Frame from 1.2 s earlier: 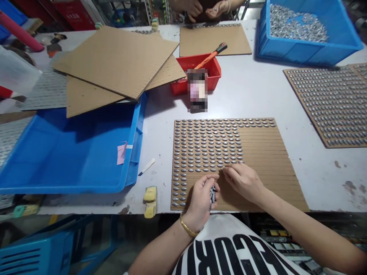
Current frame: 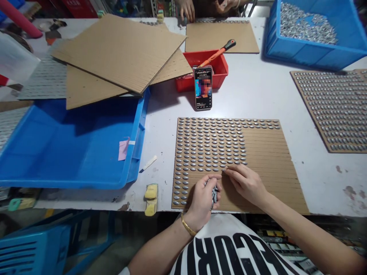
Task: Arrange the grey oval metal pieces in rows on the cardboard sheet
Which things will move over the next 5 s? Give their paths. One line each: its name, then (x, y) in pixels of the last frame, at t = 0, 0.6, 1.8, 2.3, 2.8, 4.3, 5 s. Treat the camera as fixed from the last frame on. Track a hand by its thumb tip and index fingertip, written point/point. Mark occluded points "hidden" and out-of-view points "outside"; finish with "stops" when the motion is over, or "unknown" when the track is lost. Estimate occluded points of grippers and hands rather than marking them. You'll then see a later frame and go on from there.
handful of grey oval metal pieces: (214, 196) (214, 196) (214, 195) (214, 197) (217, 197) (219, 199) (220, 201)
grey oval metal piece: hidden hidden hidden hidden (217, 180) (238, 177) (230, 168)
left hand: (217, 179)/(220, 178) (217, 180)/(219, 178) (216, 180)/(220, 178) (216, 180)/(220, 178) (220, 185)/(220, 174) (223, 185)/(225, 181) (224, 185)/(224, 185)
right hand: (232, 175)/(224, 173) (231, 172)/(225, 170) (228, 170)/(228, 174) (227, 171)/(227, 174) (227, 186)/(217, 181) (246, 181)/(240, 179) (237, 173)/(231, 173)

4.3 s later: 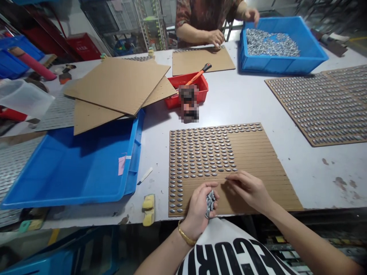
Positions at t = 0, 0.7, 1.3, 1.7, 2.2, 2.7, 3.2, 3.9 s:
handful of grey oval metal pieces: (210, 202) (211, 204) (212, 202) (210, 202) (212, 202) (218, 200) (211, 197) (217, 202)
grey oval metal piece: (226, 179) (220, 172) stops
grey oval metal piece: hidden hidden hidden hidden hidden (226, 185) (234, 179) (228, 172)
left hand: (212, 188)/(215, 185) (213, 188)/(215, 189) (215, 190)/(218, 189) (216, 190)/(215, 189) (217, 188)/(215, 188) (227, 187)/(224, 187) (212, 182)/(218, 183) (219, 187)/(220, 188)
right hand: (233, 182)/(228, 181) (226, 176)/(221, 177) (227, 175)/(222, 178) (227, 175)/(224, 179) (233, 182)/(227, 179) (234, 191)/(228, 186) (242, 182)/(238, 180) (233, 174)/(230, 177)

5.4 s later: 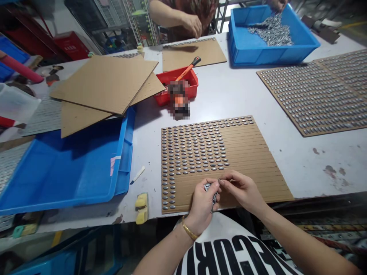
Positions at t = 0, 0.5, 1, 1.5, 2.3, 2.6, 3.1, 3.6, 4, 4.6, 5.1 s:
handful of grey oval metal pieces: (212, 195) (213, 197) (212, 196) (208, 198) (181, 203) (150, 200) (154, 209) (161, 211) (162, 213) (153, 207) (150, 207)
grey oval metal piece: (220, 181) (228, 168) stops
grey oval metal piece: hidden hidden hidden hidden (186, 188) (178, 182) (174, 182) (175, 183) (164, 184) stops
grey oval metal piece: hidden hidden hidden hidden hidden hidden hidden hidden (166, 198) (173, 193) (184, 182)
left hand: (219, 182)/(217, 185) (213, 184)/(216, 181) (211, 181)/(216, 181) (210, 182)/(209, 184) (182, 187)/(185, 185) (149, 186)/(155, 183) (155, 192)/(159, 191) (161, 195)/(166, 190) (165, 196)/(168, 195) (155, 191)/(158, 191) (151, 192)/(155, 189)
right hand: (223, 183)/(221, 183) (236, 172)/(228, 170) (236, 173)/(226, 170) (225, 181)/(218, 177) (191, 189)/(189, 185) (187, 185)/(179, 184) (185, 184)/(176, 183) (185, 184)/(176, 183) (170, 202)/(168, 203) (174, 197)/(178, 193) (188, 185)/(185, 184)

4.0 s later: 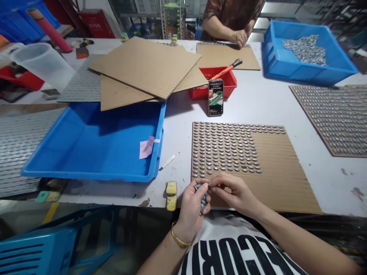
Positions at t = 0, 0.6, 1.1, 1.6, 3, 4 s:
handful of grey oval metal pieces: (202, 199) (194, 192) (190, 192) (200, 203) (207, 196) (208, 203)
grey oval metal piece: (209, 186) (215, 182) (220, 174) (214, 172) hidden hidden
left hand: (208, 184)/(207, 184) (195, 176)/(198, 177) (192, 177)/(194, 175) (205, 186)/(205, 184) (216, 185)/(213, 184) (215, 189)/(212, 186)
right hand: (216, 190)/(212, 191) (218, 186)/(218, 183) (224, 178)/(220, 177) (222, 176)/(215, 176) (216, 173)/(215, 173) (222, 174)/(215, 175)

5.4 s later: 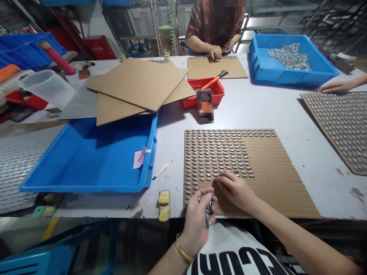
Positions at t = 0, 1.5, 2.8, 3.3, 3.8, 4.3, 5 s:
handful of grey oval metal pieces: (208, 210) (219, 210) (221, 208) (222, 208) (224, 209) (226, 207) (229, 211)
grey oval metal piece: hidden hidden hidden hidden (232, 190) (240, 179) (240, 177)
left hand: (212, 194)/(210, 192) (220, 193)/(219, 192) (225, 190)/(223, 192) (226, 191)/(226, 192) (229, 192)/(226, 192) (226, 191)/(230, 190) (234, 191)/(231, 193)
right hand: (223, 184)/(216, 185) (231, 182)/(224, 182) (240, 188)/(235, 186) (237, 183)/(231, 183) (242, 195)/(233, 192) (247, 183)/(242, 184) (245, 181)/(240, 183)

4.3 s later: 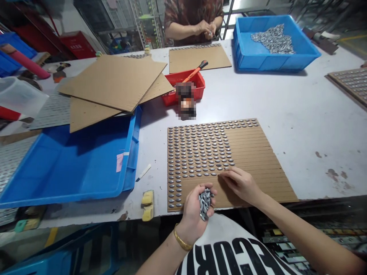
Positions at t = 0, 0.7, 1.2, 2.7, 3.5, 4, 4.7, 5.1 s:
handful of grey oval metal pieces: (205, 203) (206, 207) (206, 206) (211, 202) (215, 206) (215, 196) (220, 203) (218, 200)
grey oval metal piece: hidden hidden hidden hidden (220, 188) (222, 184) (234, 171) (235, 171)
left hand: (205, 187)/(210, 186) (211, 187)/(210, 188) (210, 186)/(208, 191) (214, 187)/(215, 185) (220, 183)/(216, 186) (222, 182)/(216, 186) (227, 185)/(224, 186) (224, 186)/(221, 184)
right hand: (227, 177)/(222, 178) (226, 175)/(221, 177) (217, 177)/(215, 178) (235, 177)/(228, 175) (227, 188)/(222, 188) (227, 187)/(224, 187) (241, 174)/(235, 174) (242, 174)/(235, 175)

